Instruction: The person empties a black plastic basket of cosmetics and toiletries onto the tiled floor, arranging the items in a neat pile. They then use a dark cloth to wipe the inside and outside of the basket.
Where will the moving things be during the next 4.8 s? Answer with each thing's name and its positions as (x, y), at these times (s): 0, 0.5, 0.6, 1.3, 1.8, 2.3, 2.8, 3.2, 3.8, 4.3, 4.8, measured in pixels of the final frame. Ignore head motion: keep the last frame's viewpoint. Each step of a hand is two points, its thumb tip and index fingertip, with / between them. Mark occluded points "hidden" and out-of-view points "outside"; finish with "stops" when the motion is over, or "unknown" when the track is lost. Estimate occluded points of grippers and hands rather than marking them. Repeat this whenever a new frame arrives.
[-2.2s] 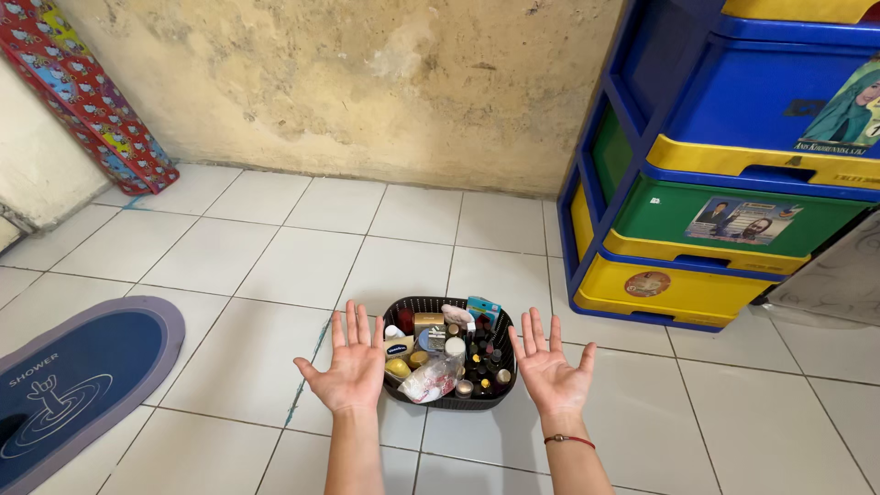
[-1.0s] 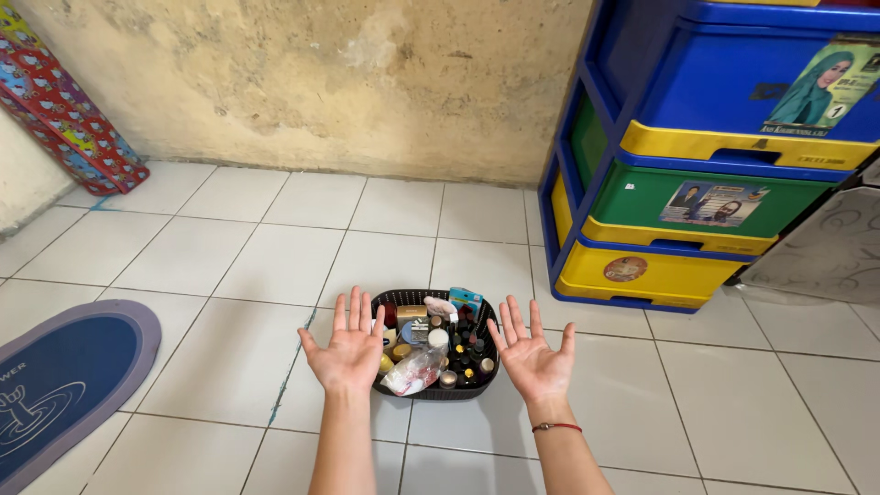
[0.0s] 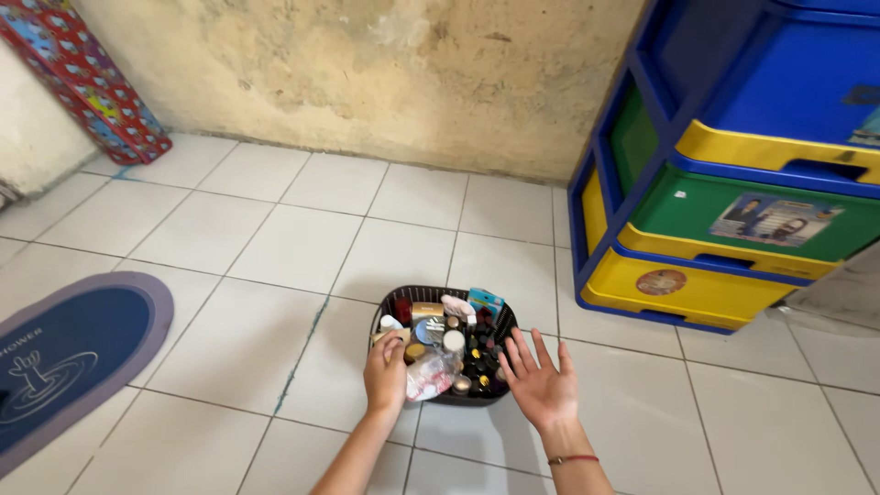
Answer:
plastic bag of white cotton pads: (430, 375) (430, 375) (430, 375) (430, 375) (432, 371) (537, 326) (540, 345) (536, 300) stops
small green bottle with dark cap: hidden hidden hidden hidden hidden (494, 355) (494, 355) (494, 355) (496, 357) (582, 354) (599, 389)
left hand: (399, 340)/(392, 330) (391, 380)/(375, 361) (389, 382)/(375, 359) (377, 397)/(362, 366) (379, 401)/(361, 369) (377, 398)/(360, 366) (407, 401)/(403, 382) (452, 426)/(463, 402) (442, 426)/(460, 409) (450, 429)/(461, 410) (446, 433)/(461, 408)
right hand: (563, 344)/(532, 329) (523, 375)/(534, 355) (522, 373)/(530, 355) (506, 364)/(528, 349) (439, 393)/(478, 358) (558, 368)/(569, 358) (546, 378)/(581, 380) (519, 362)/(530, 350) (493, 364)/(502, 352) (594, 349)/(603, 350) (608, 385)/(619, 389)

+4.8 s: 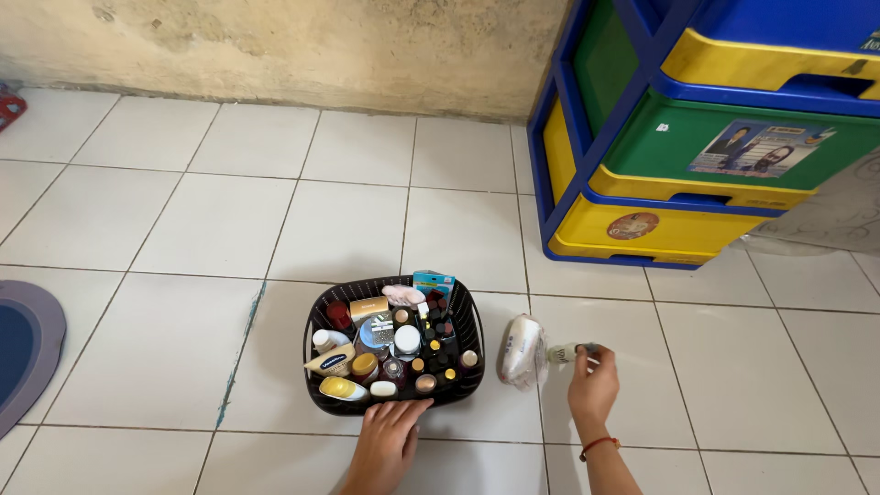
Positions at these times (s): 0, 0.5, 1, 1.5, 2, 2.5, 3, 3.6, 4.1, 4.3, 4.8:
small green bottle with dark cap: (571, 353) (500, 379) (517, 355) (512, 352) stops
small purple bottle: (467, 360) (467, 360) (467, 360) (467, 360) (468, 362) (467, 363) (543, 341) (525, 379) (520, 373) stops
right hand: (581, 349)/(591, 351) (505, 370)/(511, 361) (518, 353)/(525, 347) (497, 344)/(518, 313) (468, 367)/(473, 352) (469, 370)/(479, 362) (561, 327)/(551, 330) (524, 385)/(532, 371) (510, 383)/(532, 354) (535, 360)/(544, 332) (446, 381)/(450, 375)

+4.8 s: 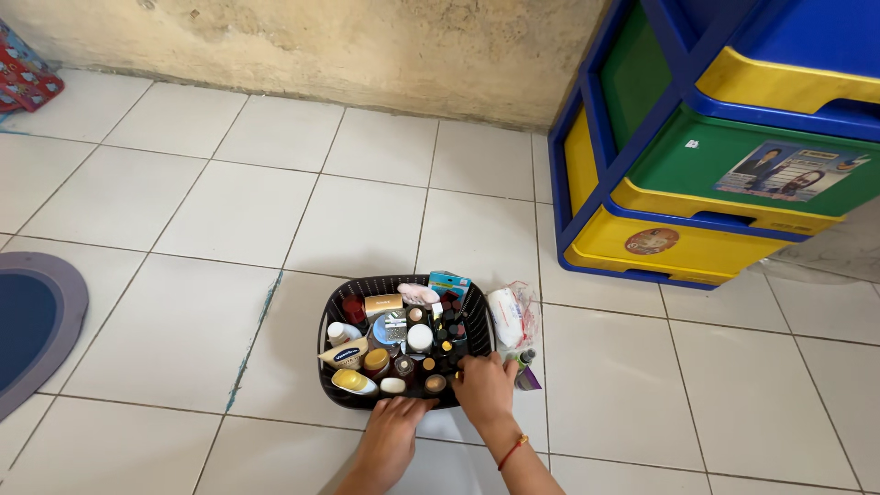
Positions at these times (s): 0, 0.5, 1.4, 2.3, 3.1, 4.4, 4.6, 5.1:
dark bottle with yellow cap: (459, 375) (462, 375) (557, 366) hidden (545, 368) stops
clear bottle with copper cap: (435, 384) (435, 384) (435, 384) (435, 384) (433, 383) (511, 377) stops
right hand: (458, 381)/(462, 376) (460, 381)/(467, 375) (561, 359)/(573, 367) (538, 338)/(548, 331) (423, 391)/(449, 386) (518, 391)/(508, 368) (510, 398)/(497, 373) (507, 374)/(508, 362)

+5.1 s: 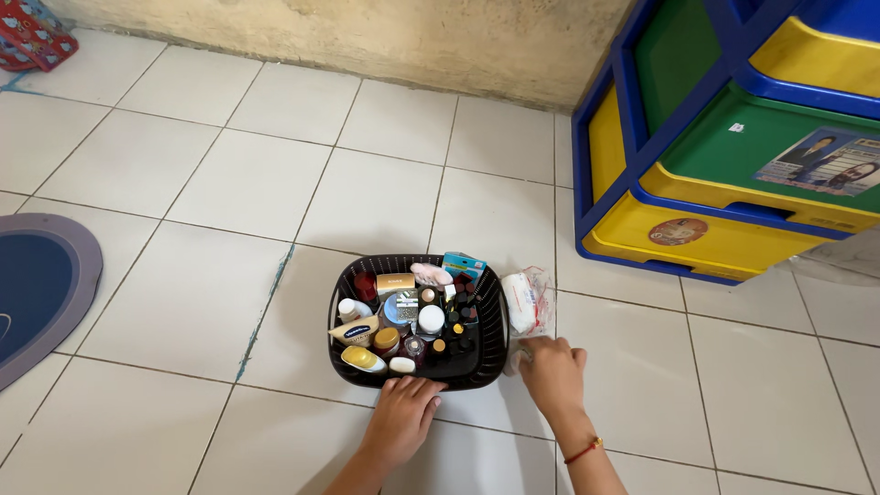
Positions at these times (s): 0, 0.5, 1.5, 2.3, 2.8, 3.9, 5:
dark bottle with black cap: (463, 345) (463, 345) (475, 348) (595, 357) (584, 354) stops
brown bottle with gold cap: (439, 348) (439, 348) (439, 348) (439, 348) (439, 348) (441, 343) (622, 357)
left hand: (437, 399)/(442, 388) (438, 400)/(437, 392) (476, 366)/(468, 341) (451, 377)/(447, 358) (448, 375)/(443, 363) (450, 344)/(439, 335) (473, 385)/(471, 362)
right hand: (521, 359)/(521, 347) (464, 352)/(467, 338) (473, 362)/(479, 317) (598, 349)/(613, 349) (578, 349)/(593, 357) (533, 335)/(532, 323) (610, 357)/(630, 353)

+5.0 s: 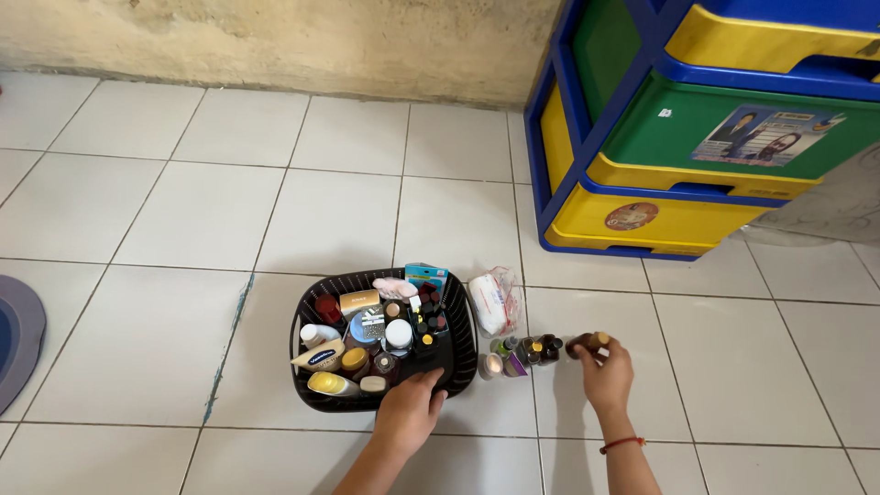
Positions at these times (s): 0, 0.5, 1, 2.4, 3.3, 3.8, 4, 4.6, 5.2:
brown bottle with gold cap: (588, 345) (571, 346) stops
dark bottle with yellow cap: (426, 342) (426, 342) (425, 341) (457, 344) (575, 385) (556, 380) (550, 381) (553, 376) hidden
left hand: (442, 393)/(439, 369) (438, 391)/(434, 375) (434, 378)/(430, 338) (462, 342)/(448, 328) (445, 370)/(441, 359) (434, 387)/(433, 380) (432, 387)/(432, 382) (430, 380)/(428, 375) (413, 345)/(408, 327)
right hand: (578, 347)/(597, 340) (563, 354)/(574, 340) (572, 360)/(606, 337) (454, 373)/(465, 320) (569, 382)/(602, 376) (550, 378)/(579, 370) (543, 380)/(572, 367) (537, 375)/(580, 348) (533, 347)/(567, 324)

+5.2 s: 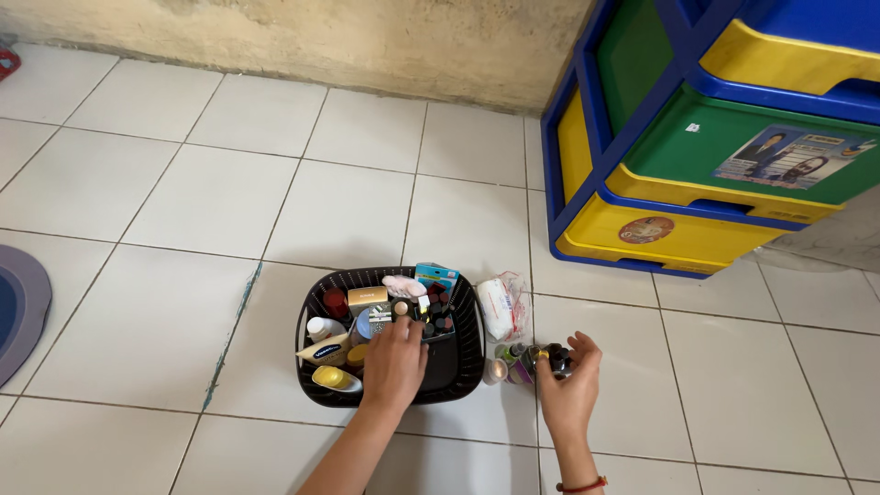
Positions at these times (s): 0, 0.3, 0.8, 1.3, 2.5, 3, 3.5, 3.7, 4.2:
small jar with white lid: (406, 331) (405, 329) (408, 333) (480, 371) (525, 403) (523, 398) hidden hidden hidden
left hand: (422, 347)/(417, 329) (415, 349)/(412, 322) (414, 344)/(415, 318) (487, 390)/(474, 335) (453, 390)/(451, 369) (450, 388)/(448, 367) (448, 374)/(428, 339) (447, 376)/(426, 335) (433, 383)/(424, 333)
right hand: (541, 356)/(578, 335) (531, 359)/(562, 338) (521, 362)/(545, 342) (474, 398)/(480, 341) (510, 410)/(537, 392) (509, 404)/(535, 394) (498, 364)/(510, 355) (496, 358)/(507, 347) (502, 358)/(511, 347)

